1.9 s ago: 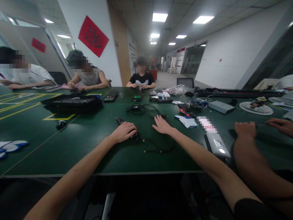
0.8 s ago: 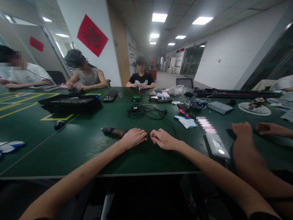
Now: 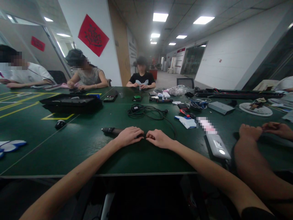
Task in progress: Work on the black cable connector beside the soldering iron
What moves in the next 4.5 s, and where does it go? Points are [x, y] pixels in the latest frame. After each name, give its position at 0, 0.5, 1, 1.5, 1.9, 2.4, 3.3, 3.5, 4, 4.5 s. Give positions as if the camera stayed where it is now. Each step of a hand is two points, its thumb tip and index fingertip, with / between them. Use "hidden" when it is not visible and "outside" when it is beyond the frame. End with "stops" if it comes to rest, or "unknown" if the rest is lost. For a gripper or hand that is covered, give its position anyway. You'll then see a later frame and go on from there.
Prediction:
left hand: [142, 138]/[143, 134] [145, 138]/[146, 135] [146, 137]/[146, 135] [145, 137]/[146, 134] [146, 137]/[149, 135] [146, 136]/[150, 133] [145, 137]/[152, 129] stops

